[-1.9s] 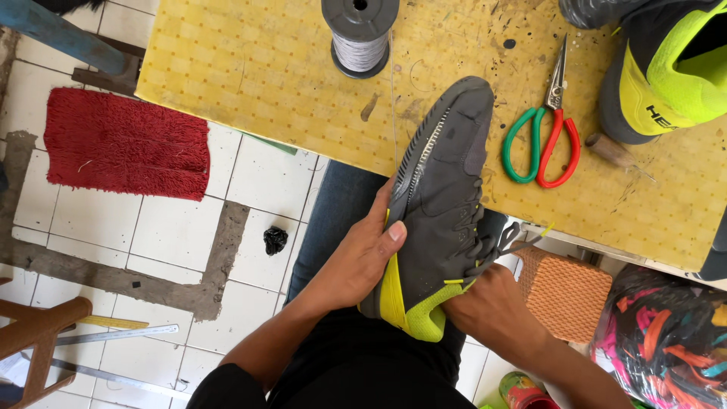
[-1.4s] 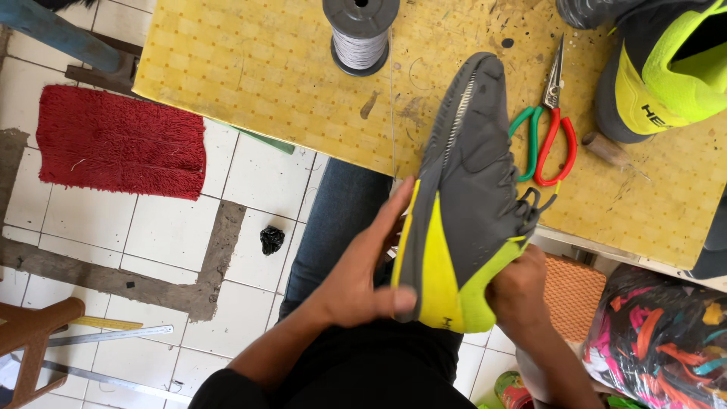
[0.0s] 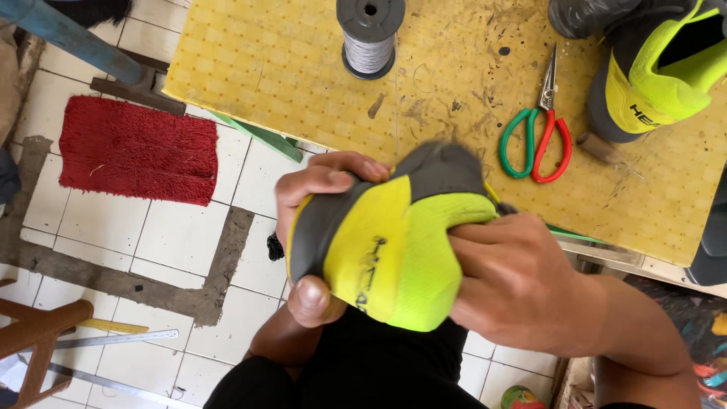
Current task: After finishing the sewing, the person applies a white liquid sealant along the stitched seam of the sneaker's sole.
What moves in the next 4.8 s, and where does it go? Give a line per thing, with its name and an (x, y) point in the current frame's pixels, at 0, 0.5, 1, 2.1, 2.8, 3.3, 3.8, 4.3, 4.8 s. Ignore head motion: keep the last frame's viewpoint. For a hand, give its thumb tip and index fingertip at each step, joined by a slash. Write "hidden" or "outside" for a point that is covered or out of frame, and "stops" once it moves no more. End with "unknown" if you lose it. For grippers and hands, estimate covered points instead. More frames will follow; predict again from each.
gray and neon yellow sneaker: (392, 233) (403, 267) (395, 257) (415, 274) (443, 294) (465, 301) (412, 283) (303, 302) (279, 252)
neon green insole: hidden hidden hidden hidden hidden hidden (540, 337) (627, 198) (609, 180)
left hand: (319, 287)/(342, 193) (362, 284)/(378, 236) (358, 252)/(378, 218) (402, 266)/(418, 220) (440, 288)/(462, 234) (476, 298)/(497, 240) (419, 254)/(444, 220) (171, 317)/(242, 270) (120, 363)/(145, 352)
right hand: (430, 272)/(476, 307) (434, 309)/(469, 303) (414, 283)/(424, 294) (443, 308)/(401, 306) (447, 355)/(417, 342) (450, 355)/(426, 326) (552, 354)/(512, 328) (695, 219)/(712, 209) (669, 220)/(699, 208)

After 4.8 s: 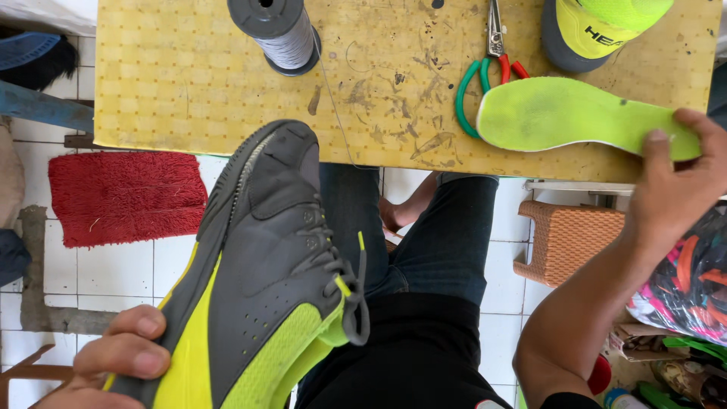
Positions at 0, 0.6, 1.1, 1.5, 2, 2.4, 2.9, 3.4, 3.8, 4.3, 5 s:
gray and neon yellow sneaker: (250, 278) (323, 264) (374, 215) (352, 218) (345, 258) (337, 227) (344, 235) (355, 239) (355, 240) (352, 233) (343, 221)
neon green insole: (585, 116) (457, 56) (453, 132) stops
left hand: outside outside/(269, 401) (395, 357)/(405, 345) (317, 232)/(292, 171) (338, 297)/(355, 192) (338, 316)/(325, 305) (335, 264)/(320, 279) (353, 267)/(353, 250) (357, 274)/(359, 257) (341, 262)/(337, 244) (334, 236)/(338, 219)
right hand: (660, 142)/(690, 122) (454, 148)/(525, 100) (422, 284)/(438, 219) (385, 299)/(420, 269) (426, 250)/(390, 185) (436, 227)/(423, 199) (442, 236)/(426, 205) (422, 234)/(456, 192) (412, 233)/(447, 194) (404, 238)/(428, 218) (382, 224)/(405, 196)

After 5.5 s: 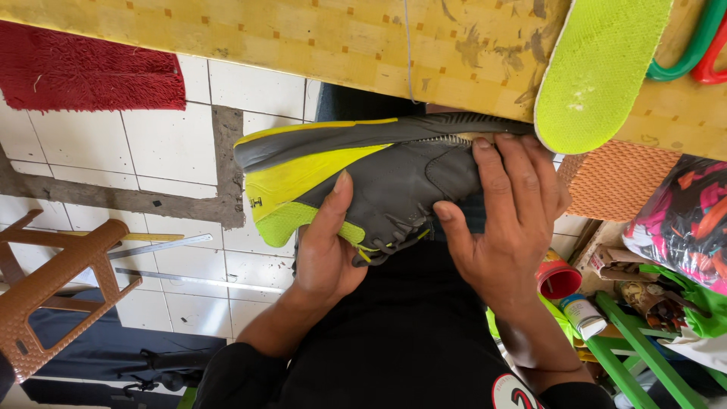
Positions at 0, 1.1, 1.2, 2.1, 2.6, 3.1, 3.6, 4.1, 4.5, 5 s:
gray and neon yellow sneaker: (369, 182) (380, 186) (377, 185) (373, 188) (373, 184) (374, 189) (368, 190) (333, 197) (339, 190) (352, 193)
left hand: (344, 184)/(362, 151) (367, 216)/(368, 194) (366, 218)/(368, 193) (381, 228)/(374, 194) (372, 214)/(364, 183) (376, 213)/(365, 181) (360, 210)/(343, 177) (337, 213)/(326, 177) (363, 215)/(342, 186) (392, 230)/(367, 177)
right hand: (445, 211)/(481, 150) (408, 228)/(432, 184) (406, 226)/(430, 185) (402, 239)/(424, 198) (382, 233)/(403, 194) (380, 247)/(399, 195) (400, 257)/(411, 211) (423, 345)/(404, 290) (388, 305)/(394, 250) (423, 210)/(428, 135)

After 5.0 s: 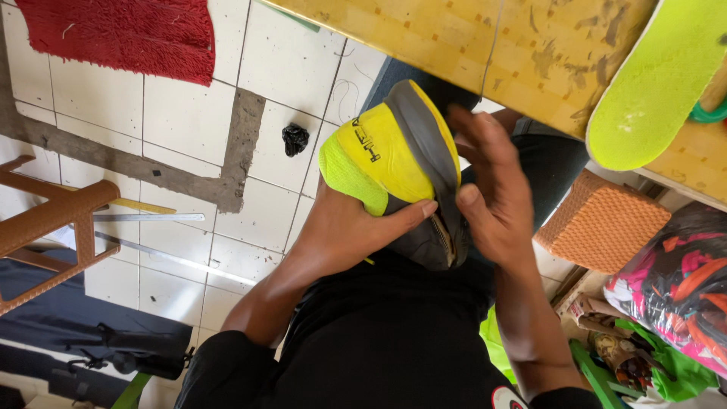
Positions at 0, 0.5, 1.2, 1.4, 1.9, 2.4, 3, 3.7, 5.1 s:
gray and neon yellow sneaker: (398, 170) (399, 164) (408, 164) (412, 162) (407, 161) (401, 160) (401, 162) (405, 160) (388, 161)
left hand: (433, 210)/(415, 158) (419, 194)/(403, 152) (437, 199)/(410, 152) (440, 202)/(415, 157) (435, 204)/(414, 149) (431, 193)/(415, 158) (432, 192)/(417, 159) (422, 194)/(430, 163) (415, 210)/(403, 171)
right hand: (464, 197)/(479, 130) (461, 184)/(454, 128) (470, 181)/(464, 119) (466, 187)/(470, 124) (470, 193)/(467, 131) (456, 194)/(455, 136) (449, 197)/(457, 137) (445, 201)/(457, 141) (434, 217)/(434, 173)

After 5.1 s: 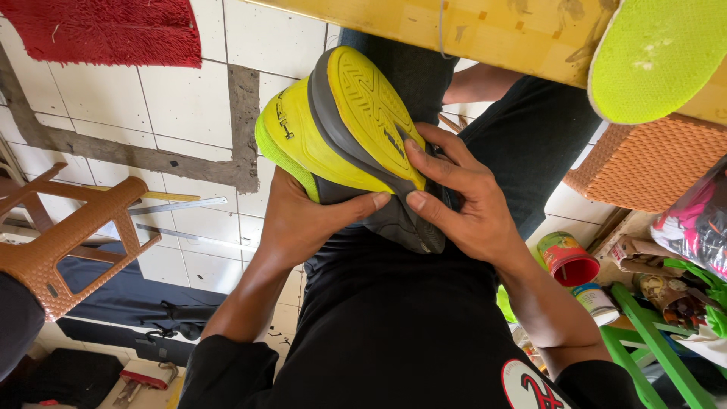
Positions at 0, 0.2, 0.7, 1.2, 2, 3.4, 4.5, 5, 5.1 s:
gray and neon yellow sneaker: (352, 148) (354, 148) (354, 152) (349, 151) (361, 160) (381, 186) (329, 159) stops
left hand: (386, 201)/(370, 157) (389, 202)/(377, 161) (372, 213)/(381, 167) (362, 217)/(392, 177) (366, 217)/(391, 171) (354, 295)/(371, 254) (433, 229)/(428, 185) (428, 235)/(425, 196) (426, 232)/(422, 197)
right hand: (414, 202)/(408, 153) (415, 201)/(409, 154) (436, 215)/(417, 175) (424, 222)/(415, 175) (456, 213)/(433, 153) (441, 191)/(480, 126) (464, 228)/(451, 151) (441, 253)/(444, 174) (440, 253)/(443, 175)

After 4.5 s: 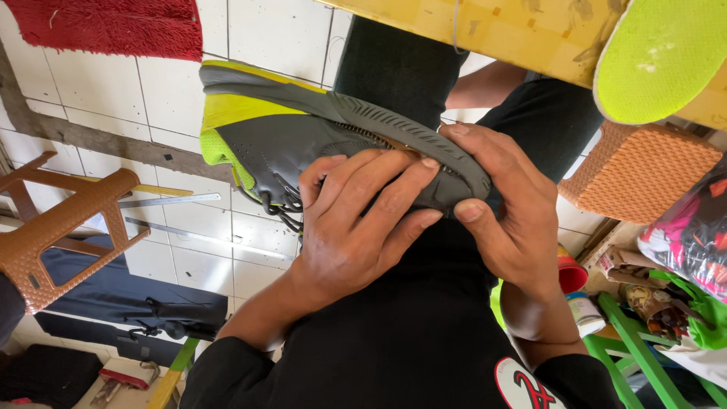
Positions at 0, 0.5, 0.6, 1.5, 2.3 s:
gray and neon yellow sneaker: (335, 142) (335, 146) (332, 146) (323, 160) (335, 169)
left hand: (435, 215)/(431, 173) (430, 221)/(427, 185) (428, 219)/(424, 186) (308, 212)/(284, 158) (347, 245)/(357, 186)
right hand: (466, 213)/(455, 141) (441, 241)/(447, 164) (441, 241)/(446, 164) (452, 237)/(437, 176) (453, 202)/(419, 159)

